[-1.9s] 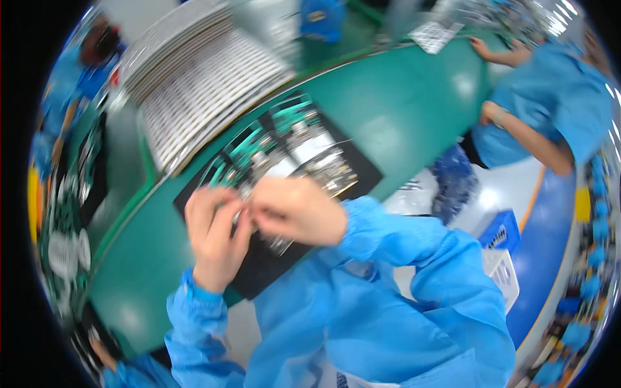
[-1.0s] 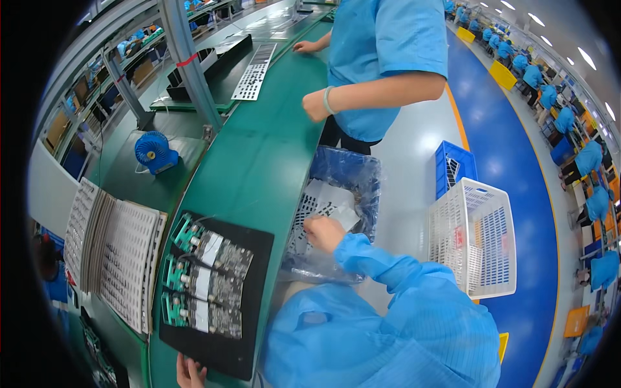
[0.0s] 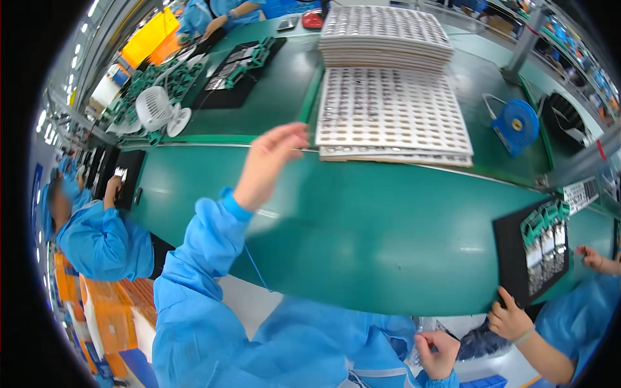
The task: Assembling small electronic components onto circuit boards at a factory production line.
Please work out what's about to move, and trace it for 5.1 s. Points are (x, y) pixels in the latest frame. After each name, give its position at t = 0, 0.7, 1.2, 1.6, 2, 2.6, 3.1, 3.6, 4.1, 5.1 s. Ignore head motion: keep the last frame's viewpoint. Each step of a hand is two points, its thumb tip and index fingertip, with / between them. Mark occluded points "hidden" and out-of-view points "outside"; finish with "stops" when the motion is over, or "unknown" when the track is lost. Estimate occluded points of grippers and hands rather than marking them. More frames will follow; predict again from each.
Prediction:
black mat with three circuit boards: (236, 73) (228, 75) (220, 110) (227, 198) (256, 225) (369, 237) stops
left hand: (293, 142)/(300, 129) (227, 91)/(227, 97) (225, 142)/(224, 150) (263, 254)/(269, 265) (258, 294)/(272, 294) (262, 220)/(259, 199) (277, 218)/(280, 198) (369, 190)/(378, 161) (360, 206)/(370, 171) (307, 169)/(313, 153)
right hand: (419, 337)/(421, 338) (415, 283)/(416, 285) (408, 279)/(410, 284) (322, 288)/(323, 275) (326, 274)/(325, 284) (471, 197)/(472, 194) (424, 184)/(419, 177) (432, 173)/(433, 165) (390, 90)/(399, 92) (411, 103)/(407, 106)

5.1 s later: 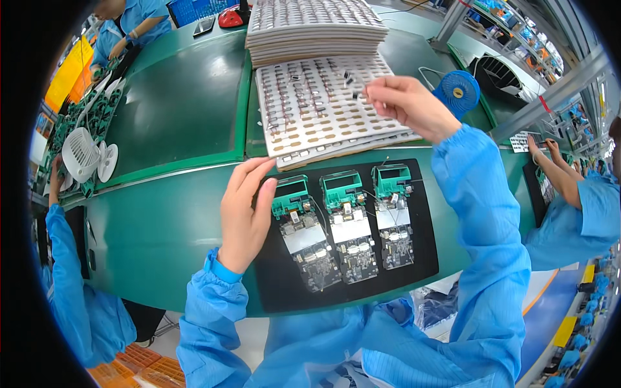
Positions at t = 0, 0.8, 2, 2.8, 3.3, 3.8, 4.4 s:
bunch of small wired components: (354, 87) (382, 208) (374, 224) (332, 210) (331, 210) (339, 229) (277, 208)
left hand: (273, 182)/(274, 162) (381, 189)/(383, 178) (355, 212)/(371, 190) (326, 196)/(328, 189) (323, 206)/(332, 192) (330, 236)/(331, 215) (269, 203)/(267, 195)
right hand: (369, 91)/(362, 94) (392, 212)/(384, 212) (387, 226)/(378, 227) (337, 210)/(338, 208) (338, 211)/(340, 209) (348, 227)/(345, 225) (289, 216)/(291, 210)

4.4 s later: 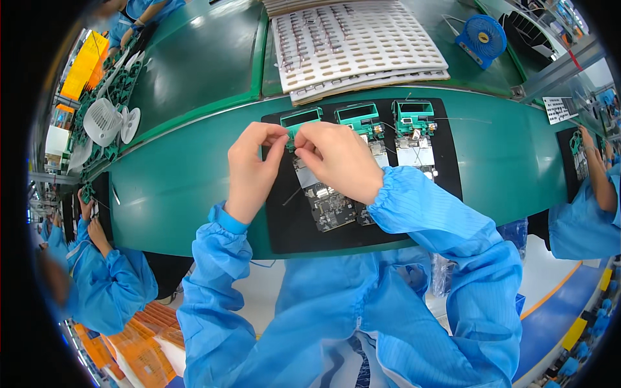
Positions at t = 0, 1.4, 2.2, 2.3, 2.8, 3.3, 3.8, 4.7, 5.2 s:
black mat with three circuit boards: (361, 175) (361, 175) (361, 175) (361, 175) (361, 175) (361, 175) (361, 175) (521, 171) (520, 153)
peeled adhesive backing scraps: hidden hidden hidden hidden (361, 123) (342, 179) hidden hidden hidden
left hand: (283, 139)/(281, 130) (273, 155)/(290, 132) (276, 145)/(282, 134) (277, 144)/(284, 134) (275, 135)/(281, 133) (313, 188)/(327, 174) (253, 175)/(257, 164) (498, 199)/(497, 177) (409, 142)/(421, 156)
right hand: (304, 151)/(306, 145) (403, 124)/(407, 125) (349, 140)/(351, 136) (352, 139)/(349, 134) (366, 118)/(372, 122) (355, 191)/(361, 188) (475, 253)/(476, 249) (469, 251)/(473, 253) (421, 203)/(424, 209)

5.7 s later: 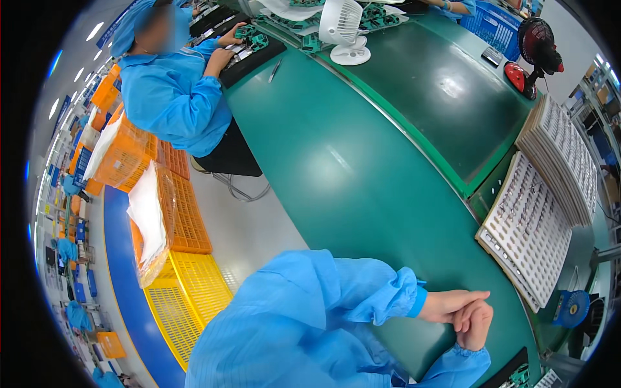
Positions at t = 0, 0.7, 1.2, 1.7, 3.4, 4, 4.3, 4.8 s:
black mat with three circuit boards: hidden (469, 82) (469, 82) (469, 82) hidden (440, 324) (432, 311) (432, 311)
left hand: (486, 288)/(476, 317) (482, 290)/(468, 314) (476, 294)/(476, 314) (462, 190)/(467, 189) (423, 330)/(425, 331) outside (402, 383)/outside (381, 373)/(391, 378)
right hand: (481, 305)/(463, 323) (467, 307)/(455, 318) (460, 307)/(450, 315) (443, 303)/(435, 311) unknown

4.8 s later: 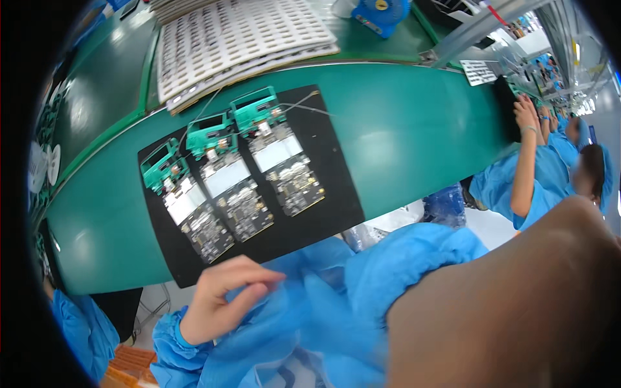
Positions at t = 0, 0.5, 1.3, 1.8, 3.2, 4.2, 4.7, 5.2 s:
bunch of small wired components: hidden hidden (241, 2) outside (257, 126) (250, 129) (253, 131) (259, 148)
left hand: (262, 288)/(278, 278) (174, 174)/(170, 140) (220, 175)/(204, 132) (208, 163)/(190, 122) (245, 124)/(245, 119) (239, 119)/(238, 113) (247, 121)/(246, 116) (234, 143)/(251, 111)
right hand: (604, 270)/(553, 320) (479, 44)/(412, 185) (251, 6)/(248, 7) outside (275, 139)/(273, 133) (274, 139)/(270, 132) (275, 138)/(274, 133) (280, 150)/(280, 149)

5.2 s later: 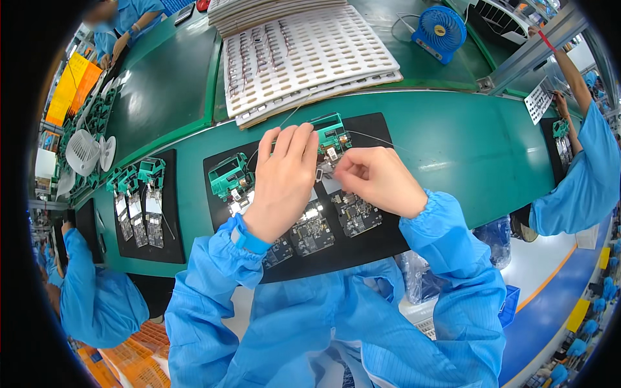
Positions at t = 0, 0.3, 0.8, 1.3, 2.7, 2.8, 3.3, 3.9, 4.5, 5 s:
bunch of small wired components: (323, 172) (311, 179) (273, 183) (276, 181) (231, 200) (223, 191) (228, 188) (227, 182) (224, 183) (223, 185)
left hand: (300, 164)/(316, 136) (294, 179)/(297, 154) (261, 171)/(261, 161) (263, 170)/(265, 162) (227, 208)/(229, 195) (218, 195)/(216, 182) (223, 190)/(220, 183) (219, 207)/(221, 183) (212, 203)/(215, 184) (211, 195)/(213, 186)
right hand: (343, 176)/(343, 174) (327, 185)/(327, 185) (288, 189)/(289, 185) (292, 185)/(292, 181) (242, 207)/(243, 201) (235, 198)/(236, 193) (239, 196)/(241, 192) (322, 148)/(324, 148) (271, 160)/(278, 161) (271, 157)/(275, 156)

